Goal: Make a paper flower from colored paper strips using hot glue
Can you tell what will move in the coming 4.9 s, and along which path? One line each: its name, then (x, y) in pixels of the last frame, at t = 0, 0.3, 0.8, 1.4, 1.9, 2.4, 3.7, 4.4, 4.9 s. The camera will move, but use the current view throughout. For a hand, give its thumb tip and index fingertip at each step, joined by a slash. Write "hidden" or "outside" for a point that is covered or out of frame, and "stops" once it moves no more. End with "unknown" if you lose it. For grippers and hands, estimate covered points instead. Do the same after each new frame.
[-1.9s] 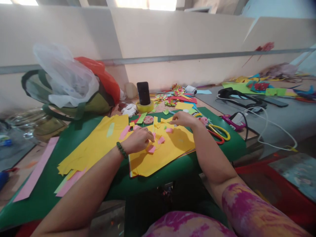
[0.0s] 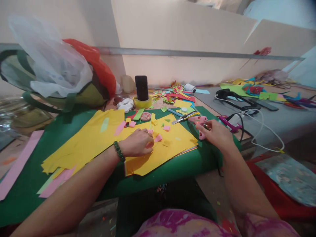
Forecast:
pink hot glue gun: (199, 122) (199, 121) (172, 136) (167, 137) (165, 135) (167, 137) (199, 118) (200, 121) (199, 121)
right hand: (197, 125)/(204, 128) (195, 129)/(198, 133) (172, 145)/(165, 140) (169, 145)/(161, 141) (168, 141)/(161, 139) (168, 143)/(162, 141) (192, 121)/(194, 124) (195, 125)/(202, 131) (191, 127)/(198, 134)

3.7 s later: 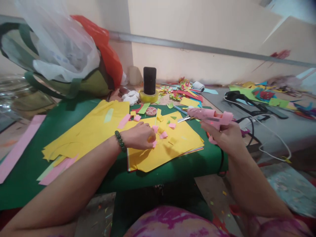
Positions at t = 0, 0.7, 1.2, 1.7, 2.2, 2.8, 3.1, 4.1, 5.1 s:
pink hot glue gun: (211, 118) (208, 121) stops
left hand: (153, 145)/(150, 147) (152, 144)/(149, 147) (152, 145)/(149, 146) (152, 145)/(149, 146) (151, 145)/(150, 146) (151, 145)/(151, 148) (152, 144)/(151, 145) (153, 143)/(156, 143) (149, 144)/(155, 143)
right hand: (202, 120)/(203, 123) (202, 125)/(208, 132) (197, 126)/(203, 134) (187, 137)/(185, 137) (180, 142)/(171, 139) (168, 132)/(164, 130) (168, 133)/(164, 132) (168, 131)/(160, 130) (161, 129)/(164, 127)

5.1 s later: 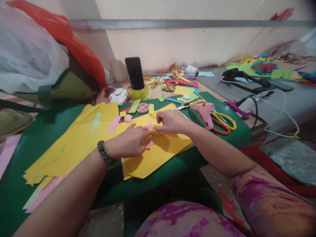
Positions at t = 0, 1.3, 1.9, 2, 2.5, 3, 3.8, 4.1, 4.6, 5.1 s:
left hand: (144, 145)/(151, 143) (141, 145)/(146, 144) (143, 146)/(148, 147) (144, 146)/(149, 147) (145, 146)/(149, 147) (144, 146)/(149, 147) (144, 143)/(151, 136) stops
right hand: (155, 127)/(158, 124) (155, 128)/(161, 131) (156, 130)/(158, 130) (156, 130)/(160, 132) (158, 130)/(159, 131) (157, 130)/(160, 132) (154, 131)/(150, 115) (155, 134)/(149, 114) (156, 133)/(150, 111) (157, 134)/(150, 112)

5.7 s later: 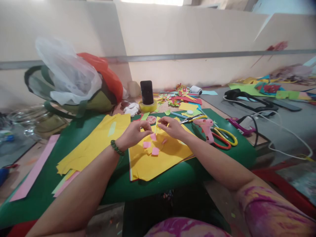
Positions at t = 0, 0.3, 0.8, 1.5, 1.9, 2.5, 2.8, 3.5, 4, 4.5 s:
pink hot glue gun: (205, 127) (205, 127) (205, 127) (205, 127) (205, 127) (205, 127) (205, 127) (205, 125) (184, 150) (171, 150)
left hand: (153, 131)/(150, 133) (143, 119)/(141, 123) (132, 114)/(130, 123) (138, 121)/(130, 129) (154, 137)/(144, 138) (151, 145)/(150, 138) (150, 146)/(151, 141) (151, 146)/(152, 134) (152, 145)/(151, 128) (153, 145)/(152, 129)
right hand: (158, 124)/(158, 124) (159, 121)/(159, 124) (155, 124)/(162, 133) (153, 129)/(162, 133) (155, 126)/(164, 137) (159, 120)/(166, 129) (162, 116)/(164, 118) (199, 129)/(205, 132) (183, 159)/(184, 161) (170, 158)/(164, 151)

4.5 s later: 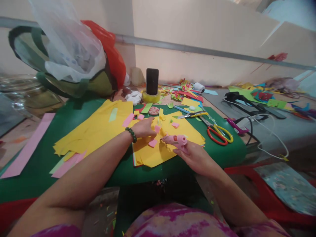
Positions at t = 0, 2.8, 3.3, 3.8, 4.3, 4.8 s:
pink hot glue gun: (175, 140) (210, 123) stops
yellow and pink paper flower: (157, 134) (140, 112) (138, 112) (140, 115) (138, 116) (141, 116)
narrow yellow paper strip: (161, 113) (161, 113) (163, 104) (165, 96) (160, 124) (162, 127)
left hand: (155, 135)/(154, 119) (140, 112)/(139, 111) (140, 113)/(141, 110) (141, 116)/(139, 112) (141, 117)/(137, 115) (142, 117)/(141, 115)
right hand: (173, 148)/(167, 141) (169, 113)/(172, 119) (156, 109)/(159, 107) (164, 94)/(164, 95) (153, 120)/(156, 126) (153, 119)/(155, 125)

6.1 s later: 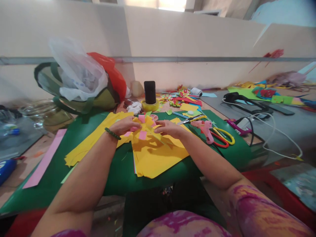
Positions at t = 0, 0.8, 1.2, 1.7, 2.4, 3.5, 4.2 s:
pink hot glue gun: (204, 128) (204, 128) (204, 128) (204, 128) (204, 128) (204, 128) (198, 134)
yellow and pink paper flower: (142, 127) (144, 129) (147, 130) (146, 130) (146, 132) hidden (148, 125)
narrow yellow paper strip: (160, 138) (161, 141) (163, 143) (163, 143) (162, 143) hidden (167, 131)
left hand: (141, 128)/(138, 127) (144, 130)/(143, 128) (146, 131)/(149, 129) stops
right hand: (153, 132)/(150, 127) (150, 132)/(150, 126) (150, 133)/(149, 126) (150, 138)/(152, 131) (151, 137)/(150, 130) (217, 123)/(221, 123) (191, 141)/(184, 131)

